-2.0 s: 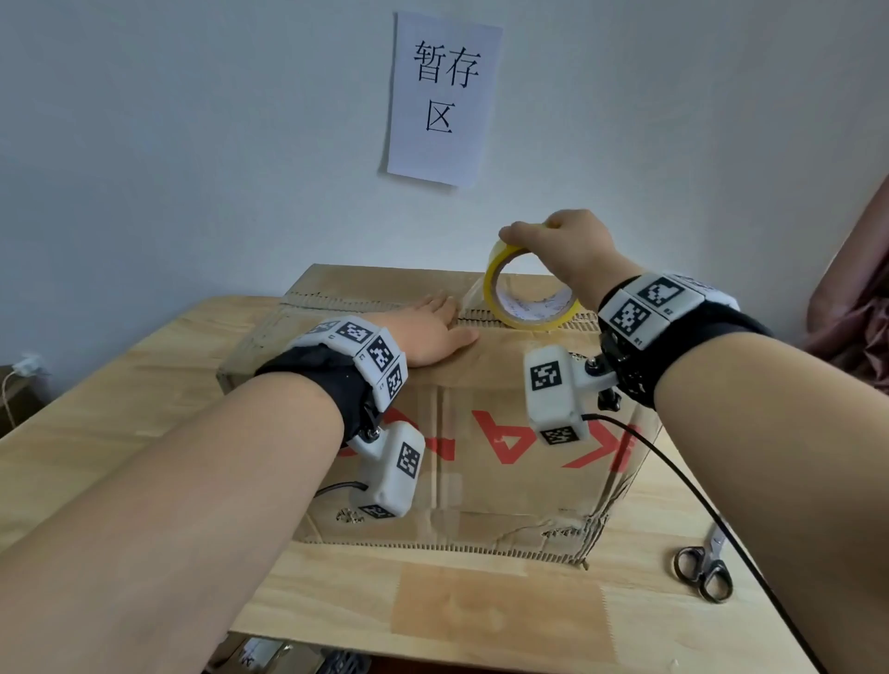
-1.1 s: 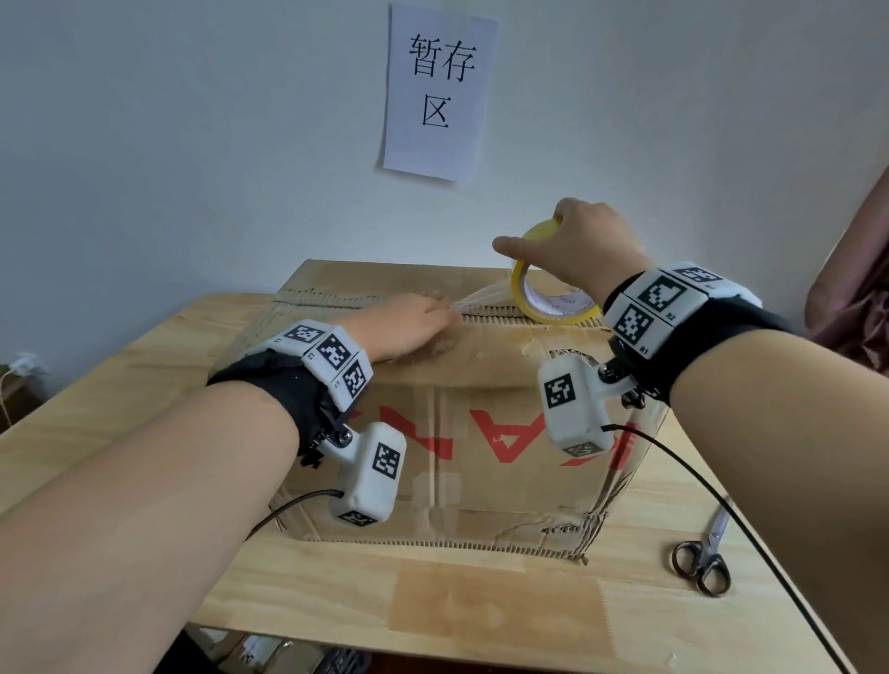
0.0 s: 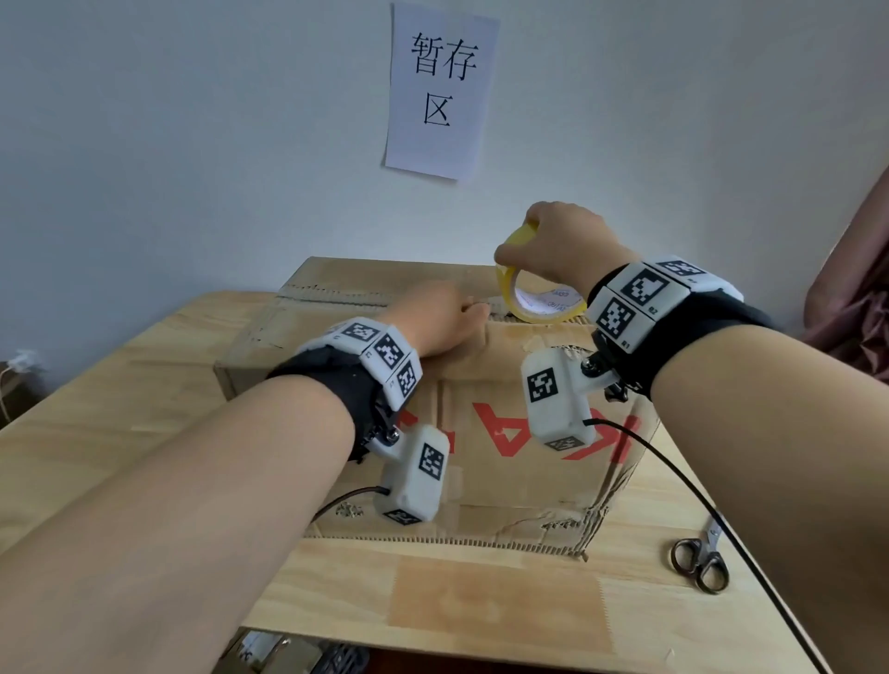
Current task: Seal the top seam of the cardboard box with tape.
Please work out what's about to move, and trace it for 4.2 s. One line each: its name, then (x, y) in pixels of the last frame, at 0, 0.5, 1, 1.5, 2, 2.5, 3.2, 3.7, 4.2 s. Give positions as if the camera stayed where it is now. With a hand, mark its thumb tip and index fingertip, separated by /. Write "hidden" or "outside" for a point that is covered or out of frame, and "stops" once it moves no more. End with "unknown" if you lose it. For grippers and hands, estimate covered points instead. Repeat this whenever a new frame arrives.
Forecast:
cardboard box: (447, 403) (447, 403) (447, 403) (447, 403) (447, 403) (447, 403) (401, 401) stops
yellow tape roll: (543, 275) (552, 270) (585, 265) (589, 271) (580, 272) (574, 264) (490, 267) (563, 258) (558, 271)
left hand: (478, 304)/(451, 336) (493, 323)/(475, 292) (494, 318)/(473, 291) (489, 325)/(470, 301) (501, 315)/(495, 308) (496, 323)/(478, 306) (473, 319)/(464, 296) (476, 323)/(454, 292) (464, 326)/(426, 293)
right hand: (498, 251)/(528, 248) (522, 221)/(561, 234) (536, 249)/(583, 219) (544, 245)/(590, 216) (531, 259)/(573, 221) (597, 225)/(605, 250) (441, 214)/(482, 212) (522, 220)/(573, 213) (514, 234)/(554, 224)

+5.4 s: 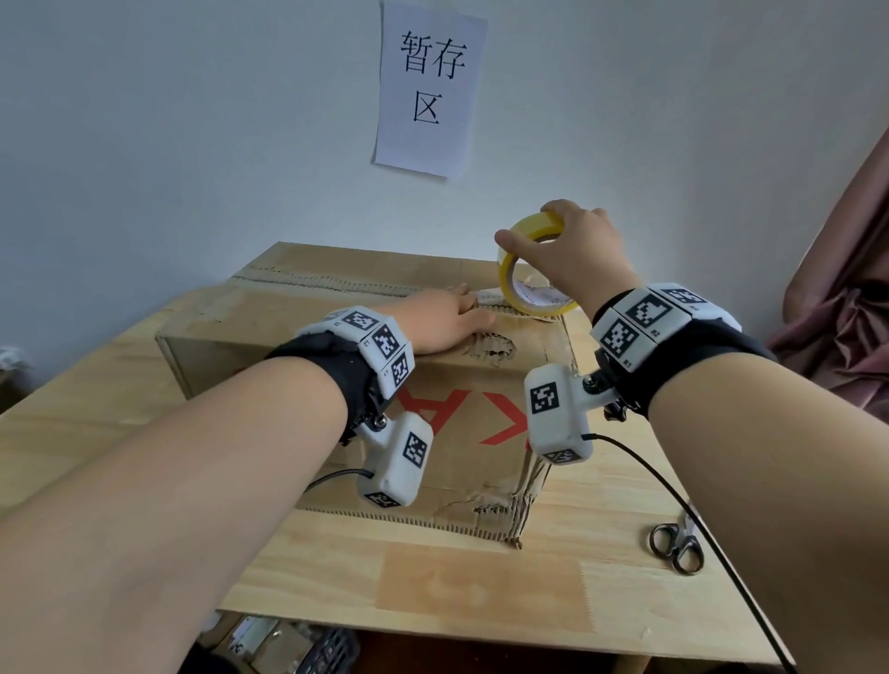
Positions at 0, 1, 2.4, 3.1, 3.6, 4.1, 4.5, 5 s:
yellow tape roll: (542, 265) (564, 249) (575, 263) (574, 261) (598, 262) (635, 296) (626, 330) (603, 359)
left hand: (493, 315)/(475, 300) (491, 315)/(472, 289) (516, 314)/(495, 292) (518, 311)/(505, 288) (511, 312)/(500, 288) (509, 313)/(500, 294) (517, 314)/(503, 289) (521, 315)/(512, 293)
right hand: (498, 230)/(542, 211) (526, 217)/(571, 192) (537, 238)/(582, 209) (542, 217)/(589, 221) (558, 232)/(613, 221) (591, 274)/(647, 254) (604, 290)/(654, 296) (587, 315)/(623, 330)

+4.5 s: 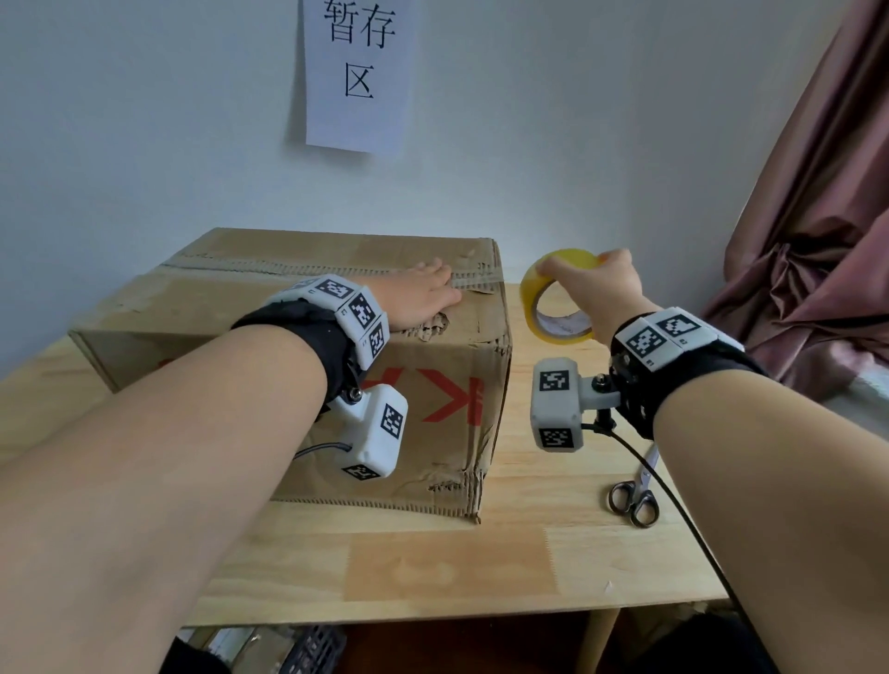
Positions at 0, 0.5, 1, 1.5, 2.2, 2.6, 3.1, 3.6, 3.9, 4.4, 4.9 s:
cardboard box: (322, 366) (322, 366) (322, 366) (315, 376) (305, 381) (393, 379) (410, 350) (411, 336) (413, 344) stops
yellow tape roll: (564, 296) (544, 328) (534, 358) (534, 358) (534, 358) (534, 358) (534, 358) (534, 358) (428, 391) (420, 401) (422, 417)
left hand: (457, 289)/(444, 265) (461, 290)/(453, 268) (409, 286)/(412, 273) (344, 279)/(325, 282) (519, 368)/(489, 313) (429, 385)/(461, 317) (326, 322)/(401, 288) (420, 298)/(423, 278) (418, 300)/(422, 279) (416, 304)/(418, 281) (430, 318)/(417, 286)
right hand: (543, 258)/(594, 261) (528, 285)/(568, 298) (486, 261)/(480, 275) (478, 270)/(474, 293) (517, 284)/(467, 289) (514, 291)/(470, 295) (451, 291)/(418, 276) (441, 285)/(450, 286) (412, 340)/(439, 369) (407, 352)/(422, 371) (414, 358)/(435, 391)

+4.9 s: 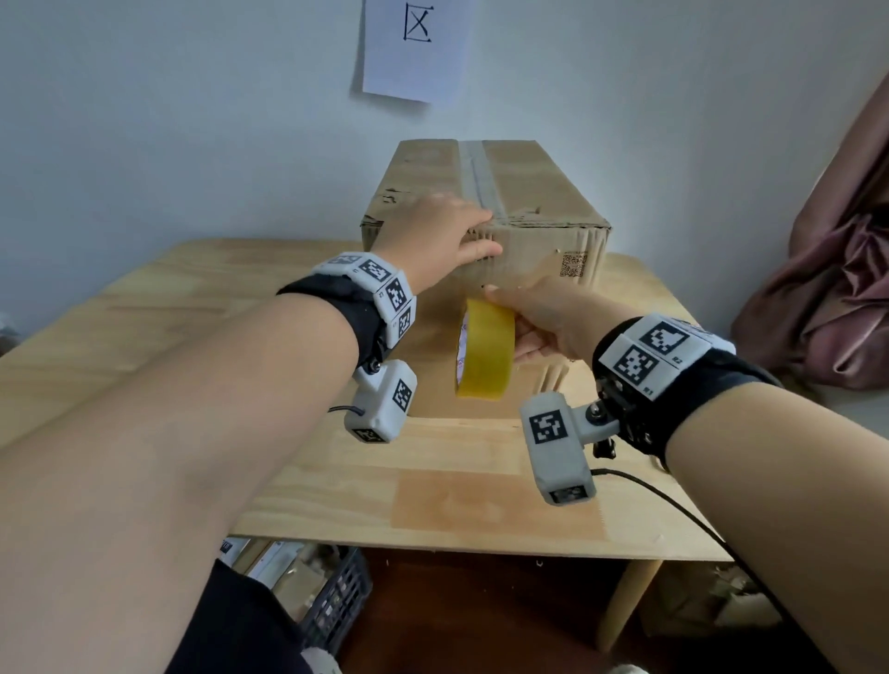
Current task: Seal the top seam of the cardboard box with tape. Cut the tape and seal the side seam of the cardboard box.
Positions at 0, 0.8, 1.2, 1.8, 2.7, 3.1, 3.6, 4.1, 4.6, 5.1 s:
black-handled scissors: (687, 459) (687, 459) (687, 459) (687, 459) (683, 439) (684, 322) (608, 294) (625, 320) (628, 320) (592, 317)
left hand: (499, 246)/(484, 217) (498, 278)/(475, 220) (502, 241)/(474, 231) (556, 230)/(552, 236) (616, 388)/(617, 388) (634, 340)/(628, 343) (493, 292)/(489, 268) (484, 295)/(482, 314) (474, 298)/(470, 308) (467, 294)/(470, 305)
right hand: (480, 288)/(499, 323) (476, 302)/(502, 330) (533, 222)/(536, 256) (647, 266)/(633, 284) (685, 443)/(696, 435) (685, 337)/(700, 320) (572, 311)/(595, 289) (595, 340)/(609, 331) (613, 334)/(610, 333) (583, 339)/(583, 337)

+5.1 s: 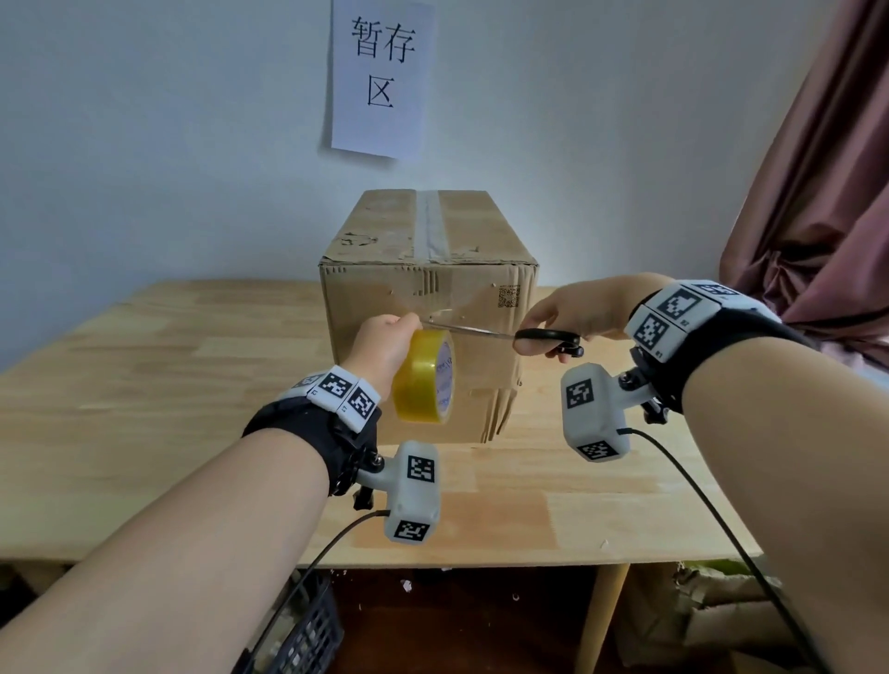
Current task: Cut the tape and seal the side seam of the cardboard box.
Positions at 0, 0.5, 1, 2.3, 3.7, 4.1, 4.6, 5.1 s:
yellow tape roll: (424, 375) (418, 377) (413, 381) hidden hidden hidden (255, 472) (263, 458)
black-handled scissors: (514, 335) (500, 332) (496, 337) (514, 475) (522, 475) (522, 475) (522, 475) hidden
left hand: (416, 321)/(420, 331) (410, 326)/(407, 342) (408, 328)/(401, 343) (299, 432)/(312, 425) (381, 266)/(381, 260) (383, 276)/(379, 259) (368, 301)/(375, 255) (305, 411)/(295, 384)
right hand: (507, 353)/(517, 356) (494, 355)/(498, 353) (493, 362)/(494, 358) (523, 451)/(519, 415) (406, 282)/(422, 253) (412, 333)/(430, 266) (413, 326)/(426, 255) (363, 412)/(357, 418)

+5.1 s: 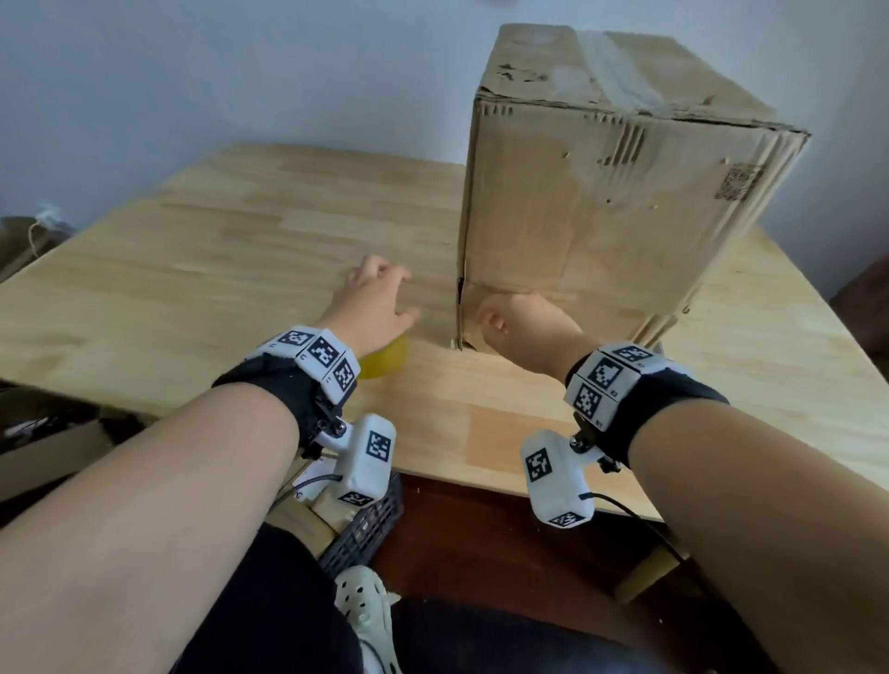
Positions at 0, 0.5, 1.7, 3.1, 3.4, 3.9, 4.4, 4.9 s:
yellow tape roll: (378, 356) (349, 318) (516, 350) (521, 374) (518, 380) (528, 385) (523, 387) (531, 365)
left hand: (420, 309)/(406, 275) (401, 339)/(402, 332) (520, 298)/(528, 281) (486, 332)/(490, 331) (482, 340)/(481, 344) (488, 339)/(485, 344) (497, 336)/(486, 323) (501, 284)/(497, 294)
right hand: (490, 320)/(477, 326) (461, 337)/(461, 351) (503, 345)/(517, 302) (516, 414)/(507, 295) (516, 417)/(503, 299) (507, 411)/(509, 329) (503, 417)/(499, 337) (506, 360)/(524, 325)

